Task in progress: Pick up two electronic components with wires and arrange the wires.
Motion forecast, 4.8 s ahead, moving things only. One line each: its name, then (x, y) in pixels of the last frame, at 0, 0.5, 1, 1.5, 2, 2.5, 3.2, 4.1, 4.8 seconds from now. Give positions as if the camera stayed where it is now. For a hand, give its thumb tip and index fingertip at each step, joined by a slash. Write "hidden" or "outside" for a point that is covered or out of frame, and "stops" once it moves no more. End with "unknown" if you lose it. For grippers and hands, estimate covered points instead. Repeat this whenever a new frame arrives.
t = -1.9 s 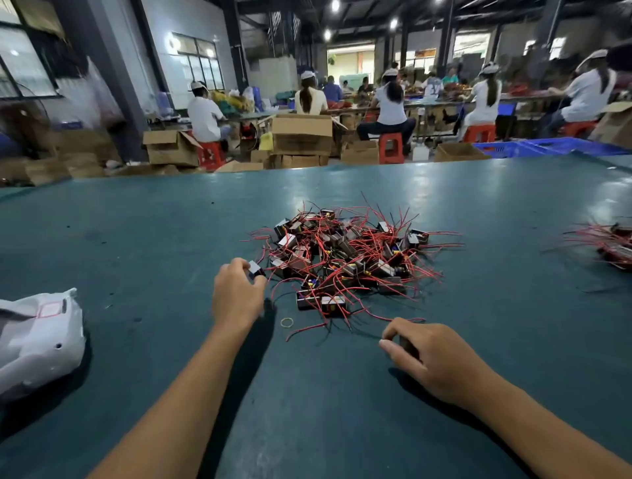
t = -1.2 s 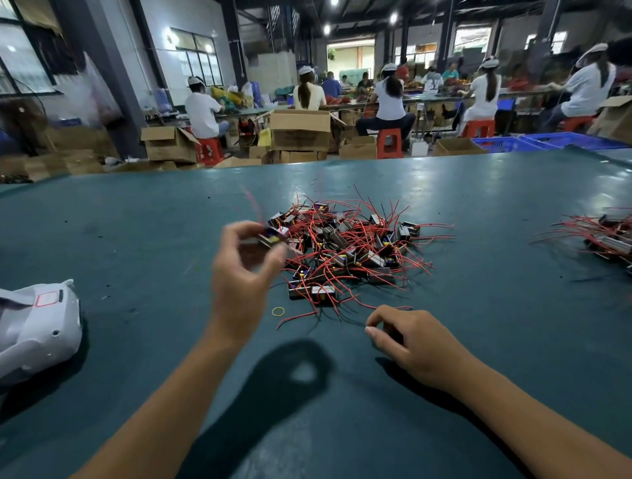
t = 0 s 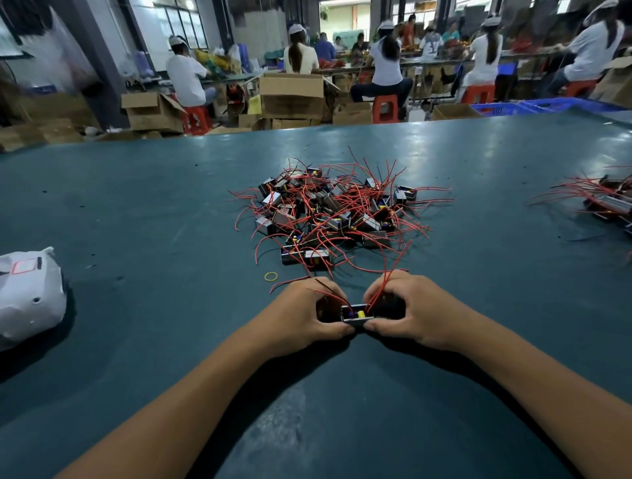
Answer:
black electronic module with red wires: (357, 314) (356, 314) (341, 333) (328, 339) (307, 305) (311, 302) (327, 290) (310, 291) (316, 296)
black electronic module with red wires: hidden hidden hidden hidden hidden hidden (372, 133) (419, 301) (417, 303)
left hand: (355, 327)/(349, 306) (345, 319)/(357, 303) (361, 323)/(346, 318) (347, 339)/(351, 317) (330, 295)/(317, 292) (334, 305)/(325, 301) (326, 296)/(321, 291) (341, 299)/(334, 303) (348, 292)/(344, 295)
right hand: (364, 325)/(362, 302) (366, 318)/(365, 298) (372, 285)/(362, 271) (386, 269)/(375, 264) (336, 173)/(333, 179) (334, 197)/(335, 186) (366, 99)/(363, 133) (412, 278)/(424, 296) (386, 309)/(392, 307)

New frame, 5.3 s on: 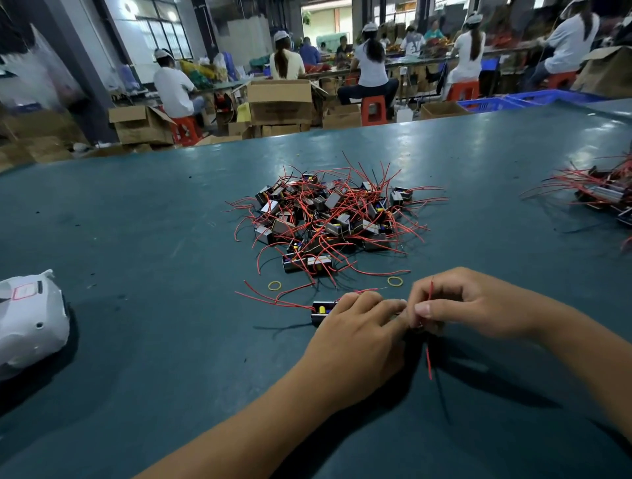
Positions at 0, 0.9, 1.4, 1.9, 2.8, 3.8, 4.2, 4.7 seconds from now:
left hand: (403, 344)/(411, 314) (407, 329)/(403, 318) (392, 334)/(399, 323) (402, 345)/(409, 324) (404, 345)/(412, 337) (411, 341)/(415, 338) (411, 342)/(418, 334) (400, 329)/(398, 325)
right hand: (414, 306)/(412, 322) (436, 336)/(428, 318) (434, 350)/(410, 320) (420, 326)/(418, 317) (417, 314)/(421, 317) (417, 270)/(412, 263) (421, 316)/(425, 315) (410, 334)/(391, 301)

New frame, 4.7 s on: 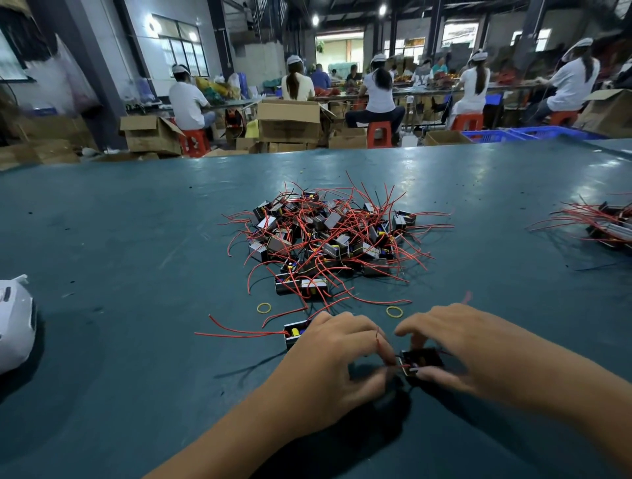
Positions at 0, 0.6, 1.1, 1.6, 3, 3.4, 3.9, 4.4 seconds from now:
black electronic module with red wires: (420, 364) (424, 362) (427, 356) (420, 352) (438, 354) stops
left hand: (396, 369)/(394, 364) (369, 345)/(365, 346) (377, 346)/(369, 345) (331, 293)/(329, 293) (305, 297)/(325, 297) (300, 294)/(316, 293) (278, 285)/(293, 286) (312, 323)/(308, 319)
right hand: (408, 375)/(387, 335) (413, 374)/(400, 340) (381, 361)/(377, 342) (380, 350)/(386, 351) (445, 285)/(429, 283) (431, 317)/(402, 312) (411, 380)/(396, 321) (405, 373)/(393, 327)

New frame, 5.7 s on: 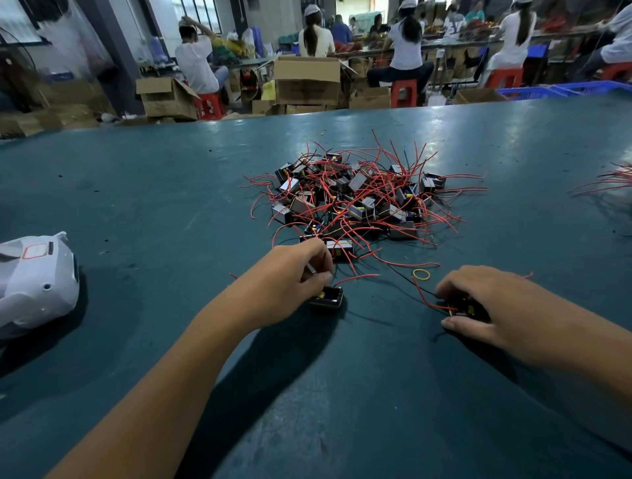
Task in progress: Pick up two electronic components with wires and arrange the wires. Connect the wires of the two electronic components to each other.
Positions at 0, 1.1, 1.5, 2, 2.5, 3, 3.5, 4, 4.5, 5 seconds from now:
black electronic module with red wires: (326, 296) (341, 305) (356, 315) (362, 319) (370, 323) (371, 326) (373, 325) (372, 328) (369, 322) (371, 321)
black electronic module with red wires: (466, 308) (467, 308) (456, 314) hidden hidden hidden hidden hidden (453, 313) (454, 313)
left hand: (328, 274)/(328, 273) (370, 303)/(369, 278) (384, 315)/(389, 307) (378, 294)/(379, 298) (390, 294)/(384, 298) (396, 295)/(390, 303) (402, 296)/(396, 304) (398, 288)/(394, 268) (396, 282)/(390, 308) (386, 293)/(394, 285)
right hand: (436, 322)/(436, 301) (424, 311)/(431, 298) (409, 310)/(415, 305) (416, 285)/(391, 271) (408, 289)/(404, 292) (407, 288)/(402, 292) (406, 284)/(402, 283) (404, 290)/(407, 298) (402, 302)/(401, 306) (406, 302)/(406, 305)

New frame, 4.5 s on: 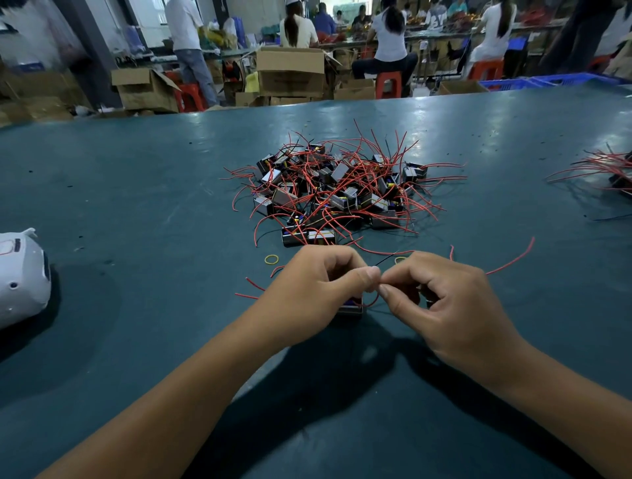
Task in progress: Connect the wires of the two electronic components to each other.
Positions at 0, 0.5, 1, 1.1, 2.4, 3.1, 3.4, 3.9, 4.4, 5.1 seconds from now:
black electronic module with red wires: (349, 307) (350, 306) (349, 307) (350, 310) (350, 311) (350, 305) (350, 303) (352, 309) (351, 314) (336, 293)
left hand: (376, 268)/(370, 294) (366, 279)/(375, 271) (372, 275)/(371, 273) (376, 278)/(371, 279) (374, 285)/(375, 278) (370, 279)/(368, 279) (368, 281)/(372, 287) (371, 286)/(374, 278) (370, 289)/(370, 289) (373, 299)/(362, 308)
right hand: (382, 287)/(381, 291) (386, 287)/(386, 290) (383, 290)/(383, 293) (384, 292)/(382, 294) (386, 291)/(386, 296) (387, 288)/(390, 294) (389, 290)/(391, 296) (386, 290)/(388, 295) (383, 297)/(382, 301) (380, 306)/(377, 306)

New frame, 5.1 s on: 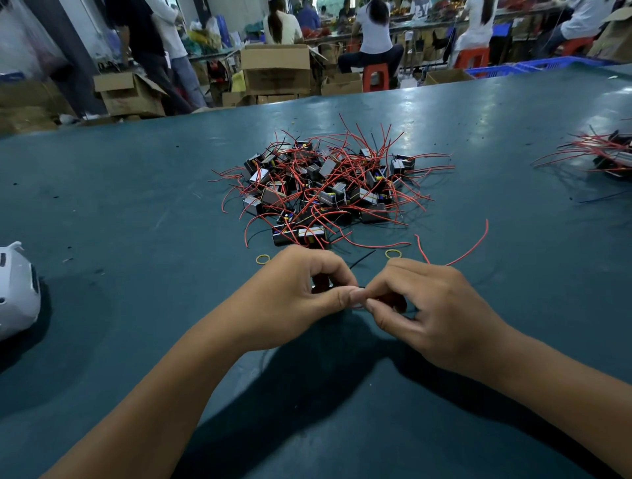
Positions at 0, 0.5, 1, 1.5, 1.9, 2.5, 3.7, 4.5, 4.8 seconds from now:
black electronic module with red wires: (324, 288) (329, 294) (334, 300) (333, 303) (332, 293) (337, 294) (335, 297) (353, 317) (355, 317)
black electronic module with red wires: hidden hidden (418, 303) (416, 301) (417, 299) (423, 316) hidden hidden hidden
left hand: (361, 292)/(351, 302) (350, 296)/(349, 316) (356, 291)/(355, 282) (361, 286)/(362, 279) (365, 277)/(361, 286) (348, 249)/(350, 262) (351, 253)/(352, 263) (364, 264)/(367, 276) (370, 264)/(371, 278)
right hand: (368, 299)/(366, 299) (362, 302)/(369, 306) (373, 289)/(374, 292) (373, 292)/(372, 294) (375, 288)/(375, 292) (378, 266)/(380, 273) (384, 257)/(380, 261) (379, 250)/(378, 256) (376, 254)/(377, 259)

